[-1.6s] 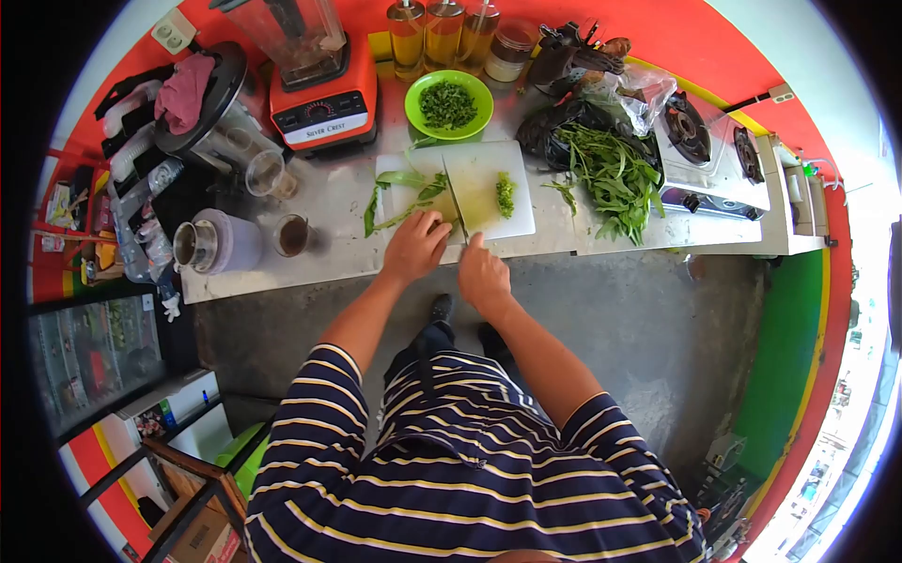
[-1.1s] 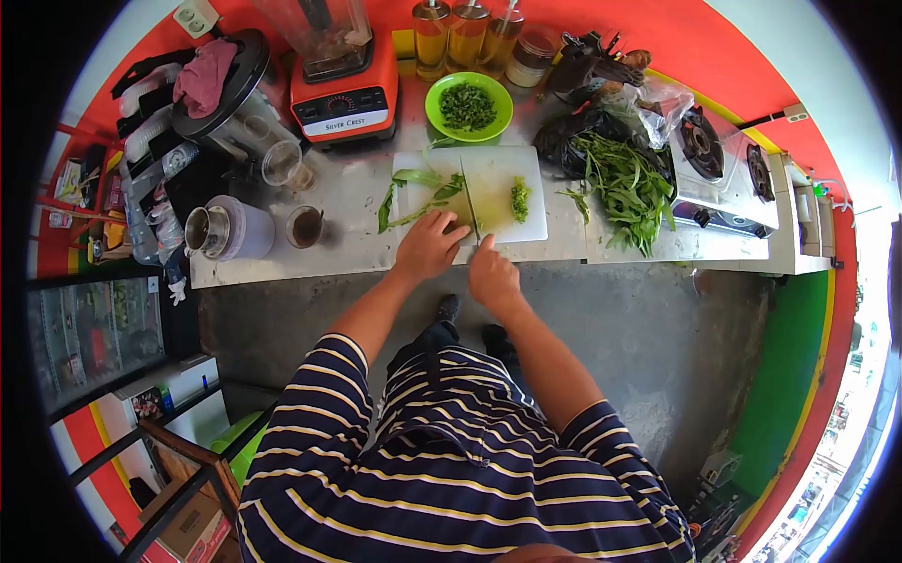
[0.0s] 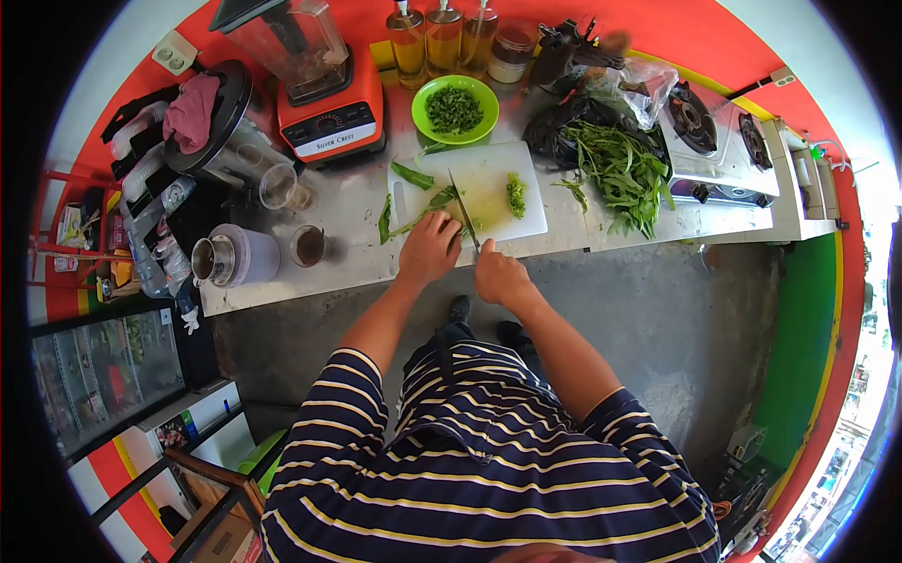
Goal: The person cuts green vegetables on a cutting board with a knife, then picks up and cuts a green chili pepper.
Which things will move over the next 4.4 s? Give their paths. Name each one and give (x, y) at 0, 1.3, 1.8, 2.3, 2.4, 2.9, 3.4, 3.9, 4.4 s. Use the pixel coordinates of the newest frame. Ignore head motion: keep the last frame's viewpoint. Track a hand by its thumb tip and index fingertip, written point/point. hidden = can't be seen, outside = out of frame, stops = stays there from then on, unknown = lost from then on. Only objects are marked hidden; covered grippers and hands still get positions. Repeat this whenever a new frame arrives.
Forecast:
kitchen knife: (465, 217) (475, 218) (473, 218) (471, 219) (472, 214) (508, 199) (481, 210) stops
left hand: (458, 236)/(458, 222) (460, 236)/(463, 227) (457, 238)/(464, 225) (460, 237)/(464, 226) (465, 239)/(467, 228) (477, 240)/(476, 220) (476, 258)/(476, 230) (470, 265)/(472, 231) (470, 236)/(474, 234)
right hand: (486, 268)/(494, 245) (486, 270)/(499, 247) (486, 269)/(496, 253) (483, 266)/(495, 242) (485, 258)/(496, 234) (518, 243)/(527, 222) (501, 253)/(506, 232) (506, 256)/(507, 232) (513, 259)/(512, 238)

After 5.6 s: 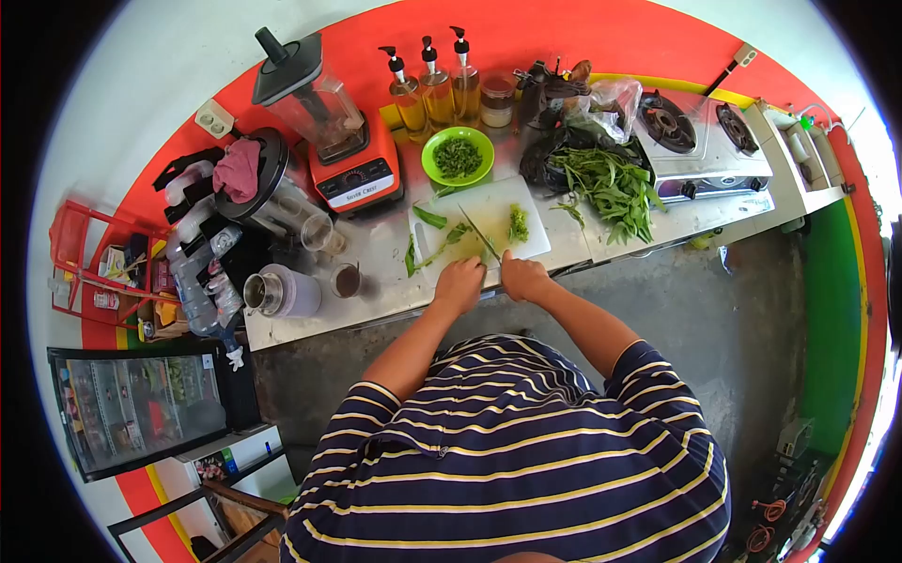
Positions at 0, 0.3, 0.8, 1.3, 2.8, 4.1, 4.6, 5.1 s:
kitchen knife: (485, 241) (488, 248) (485, 251) (480, 240) (515, 245) (521, 237) (511, 239) (505, 232)
narrow green leaf: (410, 258) (410, 258) (410, 258) (410, 258) (405, 249) (443, 252) (480, 251) (477, 252)
left hand: (476, 276)/(482, 271) (473, 274)/(479, 262) (473, 280)/(480, 263) (472, 287)/(479, 259) (408, 249)/(403, 247) (447, 247)/(449, 245) (481, 250)/(478, 245) (472, 260)/(479, 247)
right hand: (513, 276)/(514, 262) (516, 290)/(518, 275) (505, 284)/(509, 268) (502, 272)/(507, 264) (539, 273)/(543, 268) (535, 263)/(540, 264) (529, 264)/(536, 264) (516, 258)/(528, 258)

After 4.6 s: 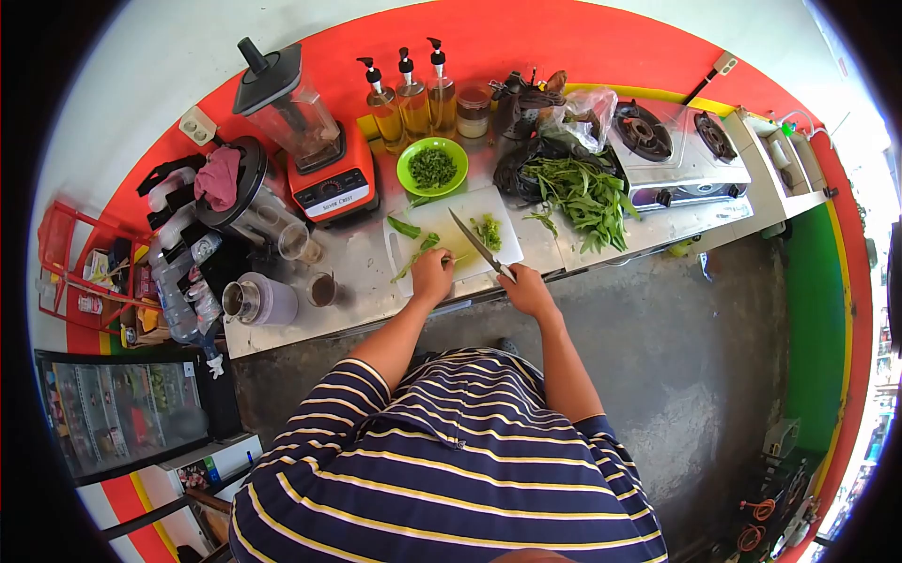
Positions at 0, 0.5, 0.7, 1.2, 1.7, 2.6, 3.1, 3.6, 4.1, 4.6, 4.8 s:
kitchen knife: (483, 249) (477, 242) (477, 243) (470, 245) (471, 252) (463, 252) (459, 252) (453, 248) (452, 246) stops
left hand: (453, 259)/(451, 254) (445, 270)/(451, 257) (444, 270)/(453, 254) (442, 271)/(452, 255) (442, 277)/(452, 257) (451, 264)/(454, 258) (449, 260)/(452, 258) stops
right hand: (500, 273)/(508, 273) (488, 268)/(500, 268) (487, 268)/(499, 267) (482, 271)/(496, 271) (483, 281)/(495, 277) (475, 282)/(485, 273) (471, 286)/(480, 276) (466, 278)/(476, 267) (464, 283)/(474, 269) (464, 286)/(473, 275) (463, 278)/(470, 263)

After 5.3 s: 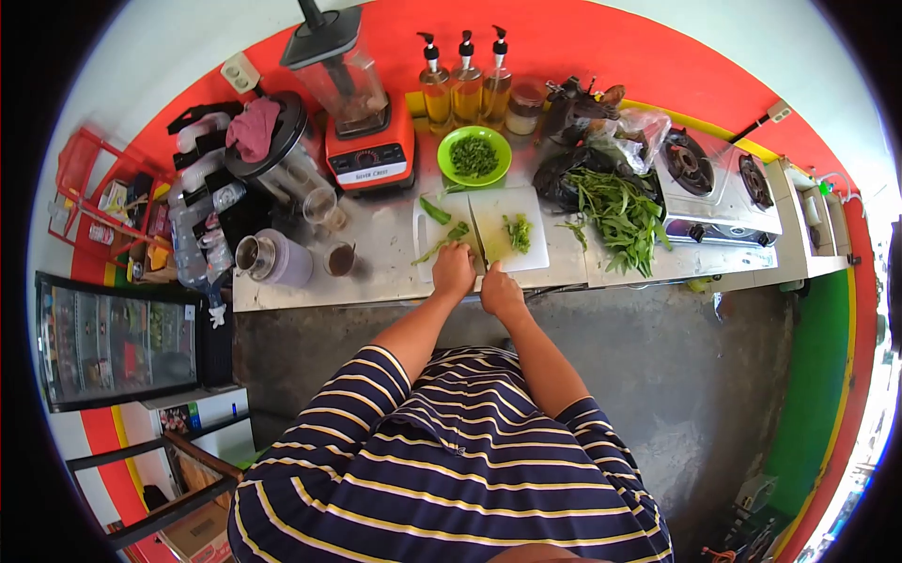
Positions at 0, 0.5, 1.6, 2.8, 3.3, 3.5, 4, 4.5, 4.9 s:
kitchen knife: (479, 239) (505, 239) (491, 232) (487, 241) stops
narrow green leaf: (474, 255) (497, 249) (487, 253) stops
left hand: (470, 254)/(469, 252) (495, 249)/(494, 247) (490, 253)/(488, 249) (486, 252)/(480, 248) stops
right hand: (489, 277)/(498, 267) (507, 272)/(520, 268) (503, 273)/(513, 254) (499, 279)/(504, 263) (493, 280)/(505, 267) (494, 287)/(506, 274) (494, 282)/(506, 271) stops

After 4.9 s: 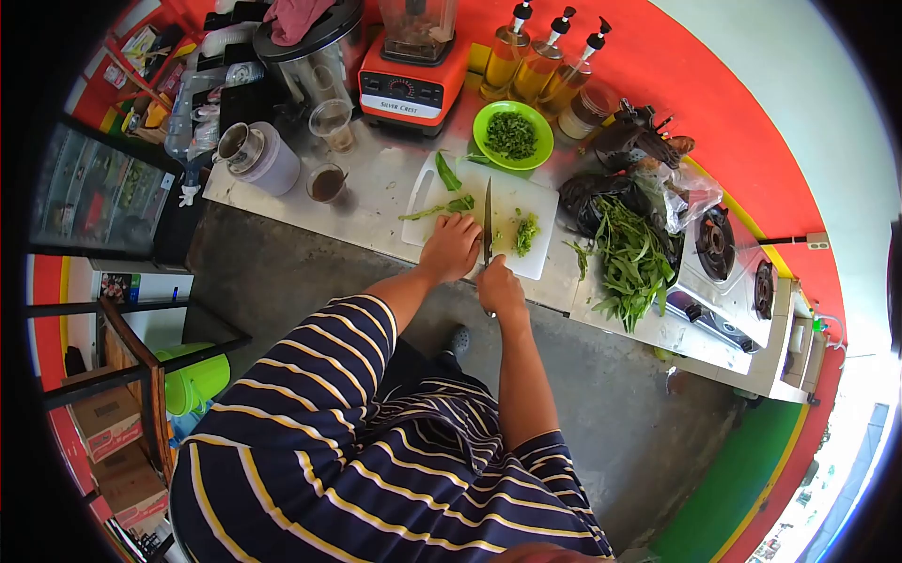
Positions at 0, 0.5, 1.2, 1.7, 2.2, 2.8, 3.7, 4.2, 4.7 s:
kitchen knife: (488, 227) (497, 234) (489, 232) (490, 235) (492, 230) (488, 232) (518, 236) (489, 241) (487, 238)
right hand: (484, 271)/(499, 268) (482, 274)/(499, 272) (480, 274)/(493, 271) (481, 277)/(495, 275) (491, 269)/(499, 266) (486, 274)/(494, 270) (504, 277)/(515, 276) (486, 280)/(493, 277) (486, 276)/(494, 271)

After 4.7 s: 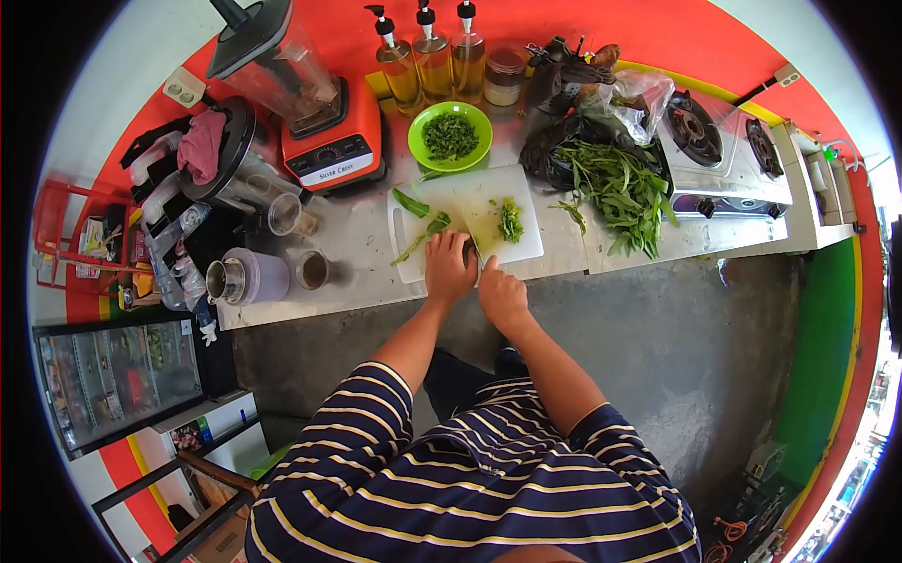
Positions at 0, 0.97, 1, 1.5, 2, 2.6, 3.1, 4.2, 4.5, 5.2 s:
kitchen knife: (475, 242) (471, 234) (472, 233) (471, 236) (468, 236) (467, 238) (462, 245) (486, 239) (502, 228) (512, 230)
left hand: (472, 246)/(469, 238) (469, 247)/(467, 240) (469, 247)/(466, 239) (468, 251)/(465, 241) (468, 252)/(464, 238) (460, 247)/(455, 241) (458, 251)/(457, 244) (414, 246)/(412, 242) (408, 236)/(407, 235) (461, 233)/(462, 222)
right hand: (491, 276)/(497, 268) (490, 272)/(497, 263) (490, 270)/(497, 261) (490, 272)/(496, 261) (488, 273)/(493, 262) (487, 281)/(494, 269) (476, 287)/(484, 278) (494, 279)/(509, 272) (517, 270)/(528, 260) (540, 261)/(544, 252)

